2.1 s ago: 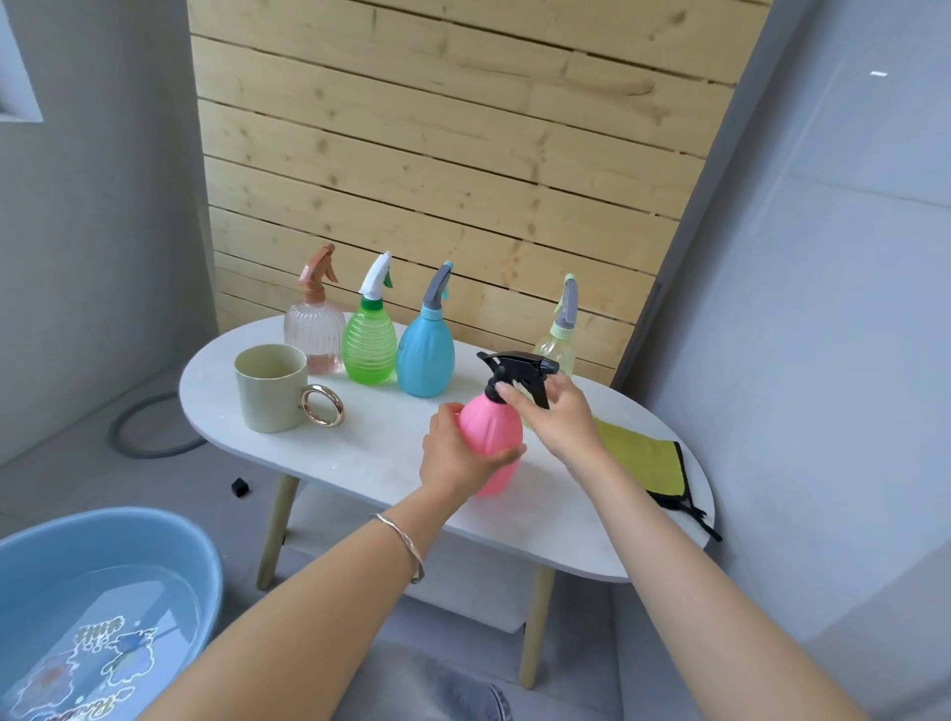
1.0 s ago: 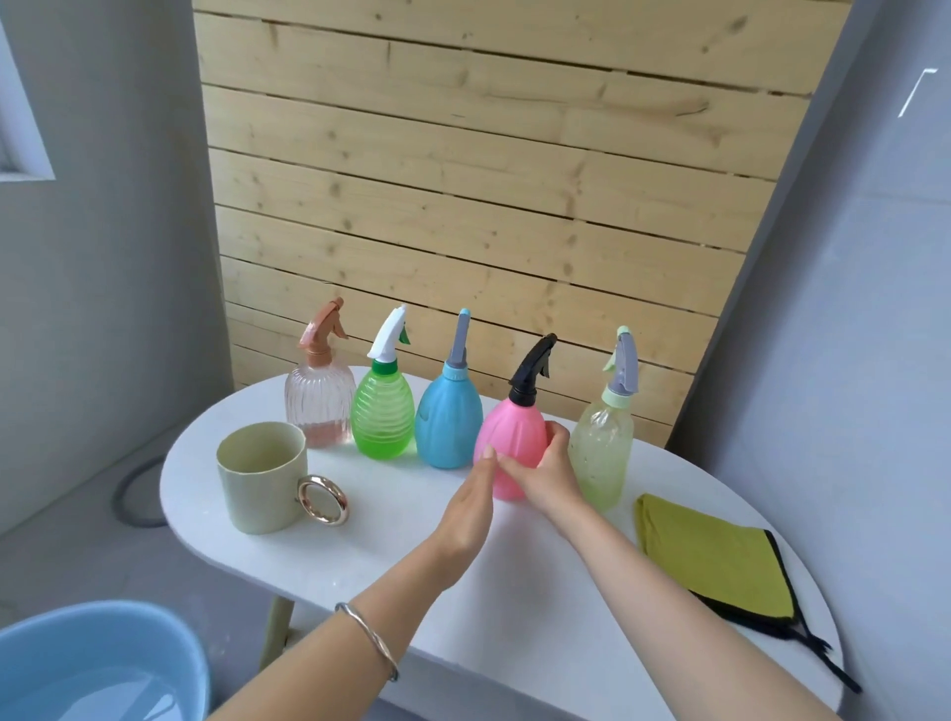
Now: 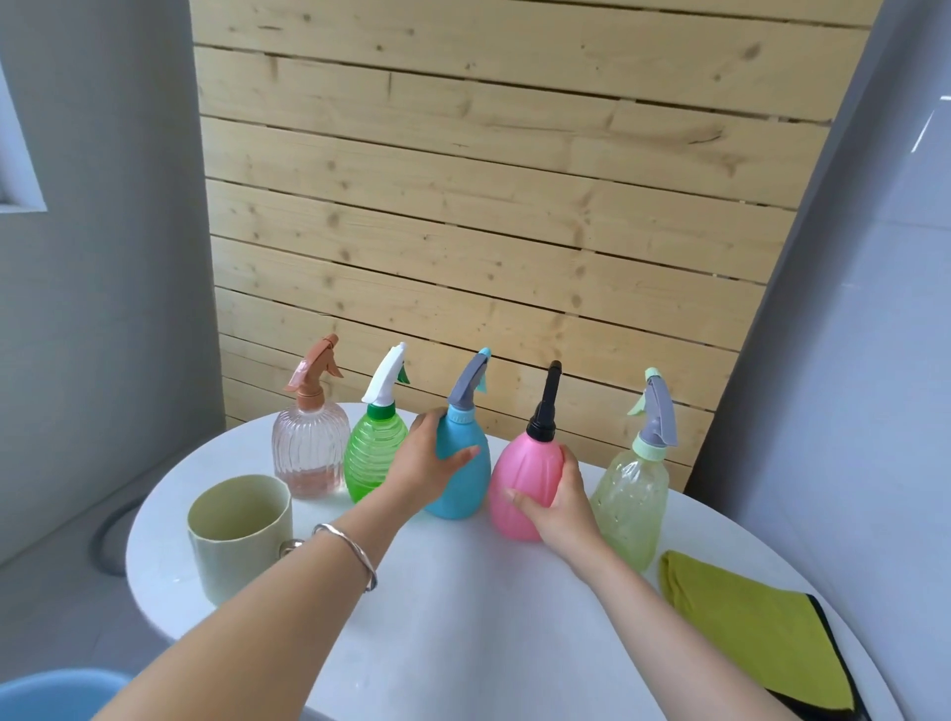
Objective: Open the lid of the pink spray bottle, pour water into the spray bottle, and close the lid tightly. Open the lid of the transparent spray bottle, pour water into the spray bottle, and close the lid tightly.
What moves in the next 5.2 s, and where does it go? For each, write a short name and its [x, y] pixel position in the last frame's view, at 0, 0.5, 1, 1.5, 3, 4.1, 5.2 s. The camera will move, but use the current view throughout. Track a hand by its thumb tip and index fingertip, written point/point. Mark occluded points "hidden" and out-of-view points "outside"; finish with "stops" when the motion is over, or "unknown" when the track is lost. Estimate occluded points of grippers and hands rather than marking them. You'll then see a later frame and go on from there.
pink spray bottle: [526, 479] [527, 485] [574, 513] [574, 513] [574, 513] [574, 513] hidden
transparent yellow-green bottle: [630, 508] [630, 508] [625, 521] [588, 611] [300, 704] [285, 693] outside
gray and pale green spray head: [657, 412] [657, 412] [653, 413] [669, 405] [484, 332] [417, 599] hidden
cream mug with metal ring handle: [242, 537] [242, 537] [242, 537] [242, 537] [242, 537] [242, 537] outside
left hand: [474, 445]/[446, 410] [476, 451]/[437, 407] [589, 511]/[534, 436] [656, 619]/[567, 530] [372, 582]/[373, 536] [328, 641]/[312, 566] outside
right hand: [506, 490]/[554, 441] [500, 490]/[559, 439] [633, 439]/[640, 431] [621, 424]/[606, 431] [435, 345]/[401, 339] [418, 605]/[428, 598] outside

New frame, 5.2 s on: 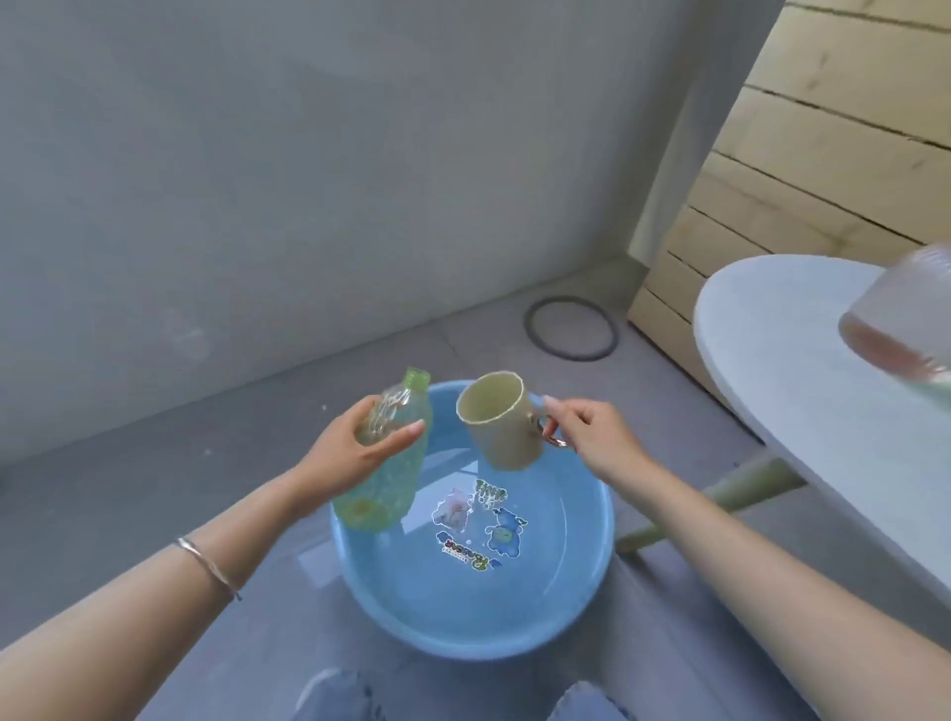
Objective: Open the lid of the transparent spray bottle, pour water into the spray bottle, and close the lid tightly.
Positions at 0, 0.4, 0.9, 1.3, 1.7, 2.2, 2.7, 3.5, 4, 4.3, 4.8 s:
transparent yellow-green bottle: [386, 456] [392, 462] [378, 462] [385, 469] [416, 487] [420, 493] [421, 497] [423, 499] [423, 499] [420, 499] [399, 484]
cream mug with metal ring handle: [501, 421] [517, 479] [448, 500] [480, 478] [503, 455] [500, 452] [499, 447] [500, 431] [492, 423] [487, 430] [517, 498]
left hand: [422, 425]/[411, 416] [413, 441]/[407, 430] [391, 440]/[391, 430] [409, 459]/[397, 442] [443, 499]/[434, 464] [446, 508]/[436, 470] [445, 510]/[434, 470] [450, 513]/[431, 474] [446, 509]/[435, 474] [447, 507]/[432, 474] [424, 478]/[414, 458]
right hand: [545, 398]/[548, 440] [516, 460]/[533, 478] [457, 477]/[468, 498] [515, 452]/[527, 484] [534, 431]/[549, 456] [516, 429]/[533, 450] [500, 430]/[523, 449] [488, 428]/[516, 447] [476, 432]/[499, 448] [480, 435]/[503, 453] [504, 493]/[522, 507]

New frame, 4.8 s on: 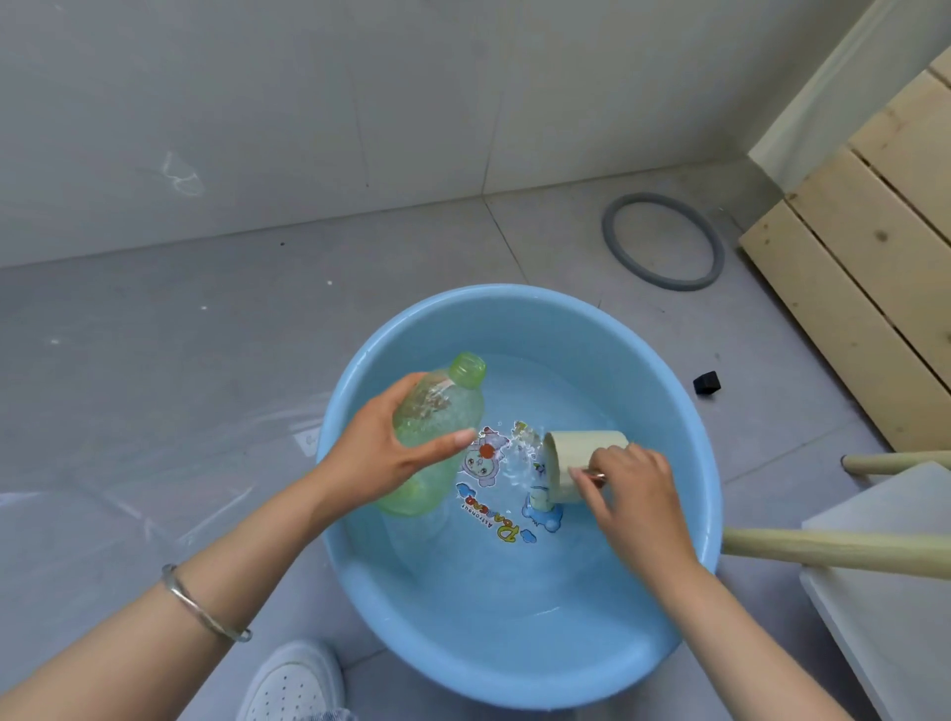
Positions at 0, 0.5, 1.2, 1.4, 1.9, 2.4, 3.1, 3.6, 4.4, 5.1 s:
transparent yellow-green bottle: [431, 434] [418, 420] [440, 450] [454, 457] [458, 460] [456, 460] [459, 463] [461, 468] [434, 449] [424, 441]
cream mug with metal ring handle: [582, 465] [466, 535] [587, 419] [598, 416] [596, 412] [611, 400] [616, 391] [606, 376] [561, 484] [474, 558]
left hand: [475, 436]/[457, 393] [461, 415]/[443, 374] [488, 483]/[469, 409] [497, 493]/[481, 416] [504, 498]/[480, 417] [496, 496]/[478, 421] [498, 500]/[483, 423] [505, 506]/[487, 430] [486, 466]/[460, 406] [470, 453]/[448, 396]
right hand: [577, 466]/[597, 489] [470, 542]/[498, 562] [678, 423]/[698, 460] [685, 406]/[713, 453] [657, 406]/[689, 446] [654, 403]/[693, 449] [632, 406]/[668, 448] [600, 414]/[636, 463] [551, 491]/[573, 508] [514, 536]/[556, 558]

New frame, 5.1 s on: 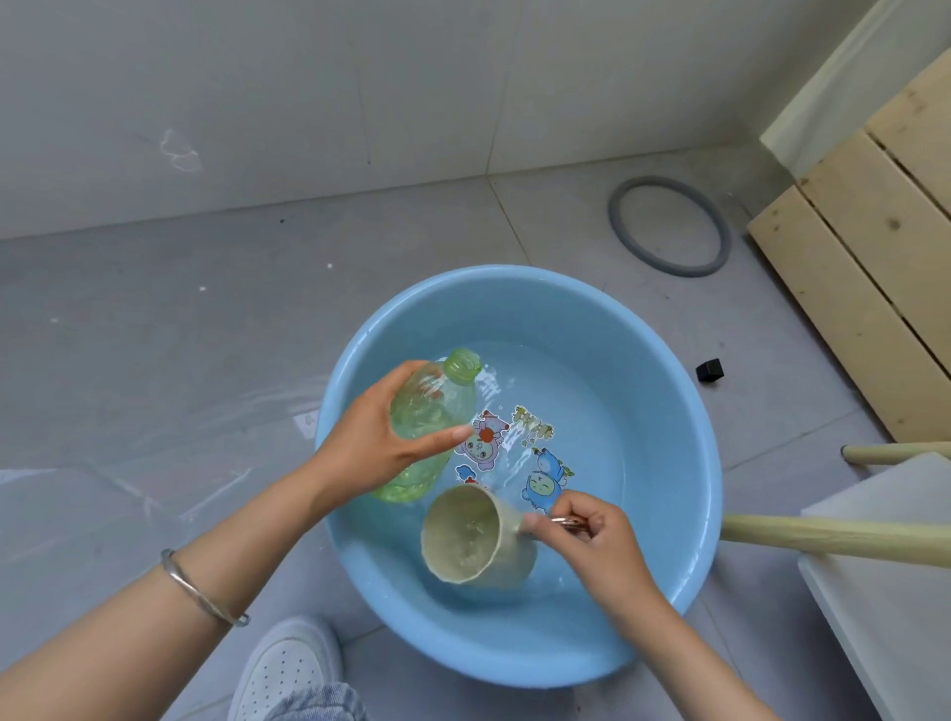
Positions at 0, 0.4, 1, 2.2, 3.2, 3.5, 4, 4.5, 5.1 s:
transparent yellow-green bottle: [426, 421] [443, 433] [462, 445] [459, 448] [439, 442] [434, 439] [432, 434] [451, 447] [460, 449]
cream mug with metal ring handle: [475, 538] [584, 416] [601, 390] [644, 348] [576, 467] [517, 487] [544, 477] [592, 404] [597, 398]
left hand: [473, 433]/[451, 377] [494, 456]/[469, 394] [508, 482]/[487, 406] [499, 482]/[482, 406] [484, 465]/[461, 399] [487, 458]/[457, 390] [474, 453]/[452, 388] [494, 477]/[474, 411] [504, 484]/[478, 408]
right hand: [516, 517]/[558, 539] [676, 420]/[698, 463] [663, 394]/[692, 436] [645, 382]/[676, 434] [568, 472]/[587, 490] [511, 504]/[532, 521] [619, 466]/[647, 506] [682, 405]/[702, 456] [640, 410]/[667, 454]

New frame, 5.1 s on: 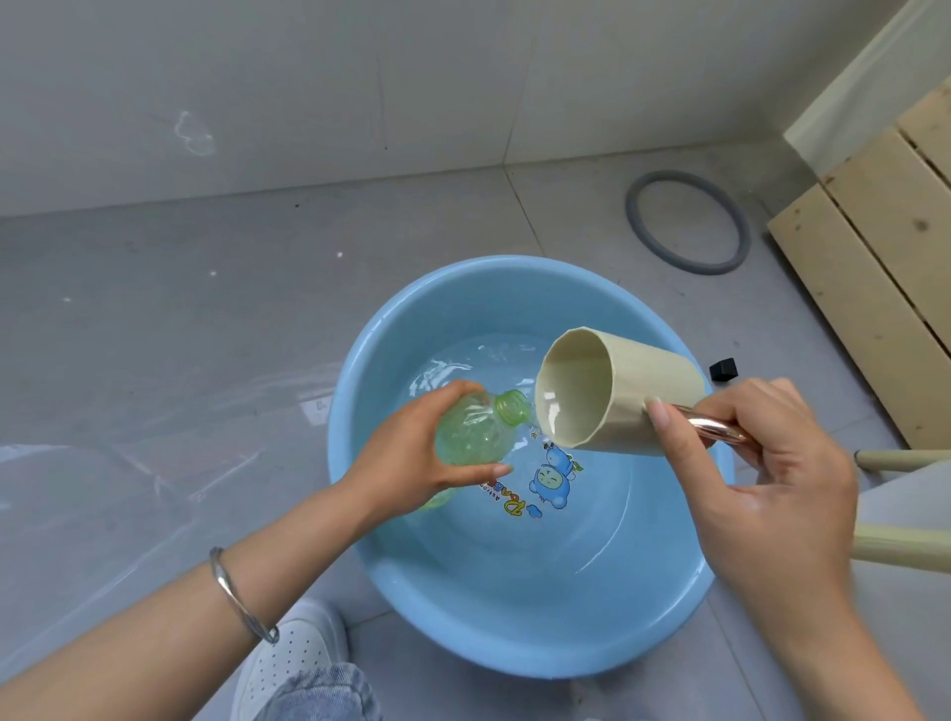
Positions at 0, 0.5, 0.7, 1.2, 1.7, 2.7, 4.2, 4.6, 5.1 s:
cream mug with metal ring handle: [617, 391] [638, 374] [642, 368] [610, 365] [599, 459] [614, 365] [602, 350] [601, 451] [594, 469]
right hand: [661, 404]/[687, 450] [665, 396]/[690, 438] [654, 394]/[683, 437] [641, 400]/[666, 438] [605, 451]/[626, 474] [707, 382]/[724, 432] [606, 415]/[645, 452] [613, 445]/[637, 472] [596, 470]/[619, 491]

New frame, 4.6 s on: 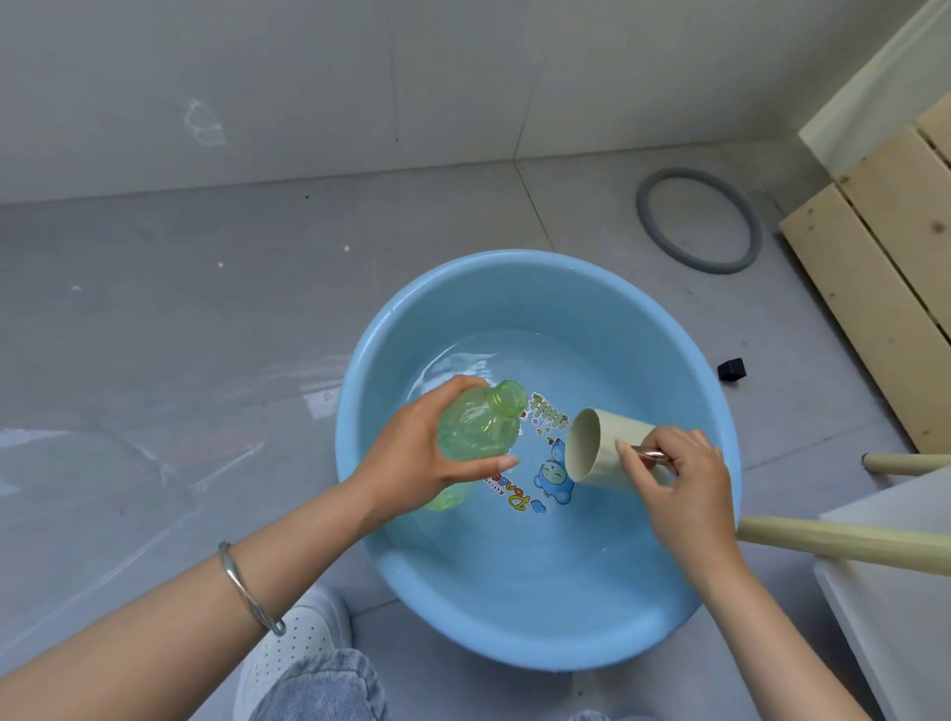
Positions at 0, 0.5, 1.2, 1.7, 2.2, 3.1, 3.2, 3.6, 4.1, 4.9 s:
transparent yellow-green bottle: [474, 433] [478, 435] [483, 434] [483, 436] [483, 437] [495, 443] [496, 443] [511, 406] hidden hidden
cream mug with metal ring handle: [609, 449] [601, 466] [617, 381] [617, 378] [629, 359] [624, 371] [627, 370] [686, 375] hidden hidden
left hand: [519, 464]/[493, 394] [522, 467]/[496, 399] [527, 468]/[503, 395] [530, 470]/[507, 395] [527, 473]/[505, 396] [539, 477]/[516, 400] [542, 480]/[520, 400] [570, 439]/[534, 356] unknown
right hand: [622, 443]/[645, 471] [604, 468]/[626, 489] [707, 390]/[725, 430] [648, 401]/[675, 433] [642, 394]/[674, 431] [636, 420]/[674, 462] [636, 424]/[677, 463] [855, 385]/[834, 437] unknown

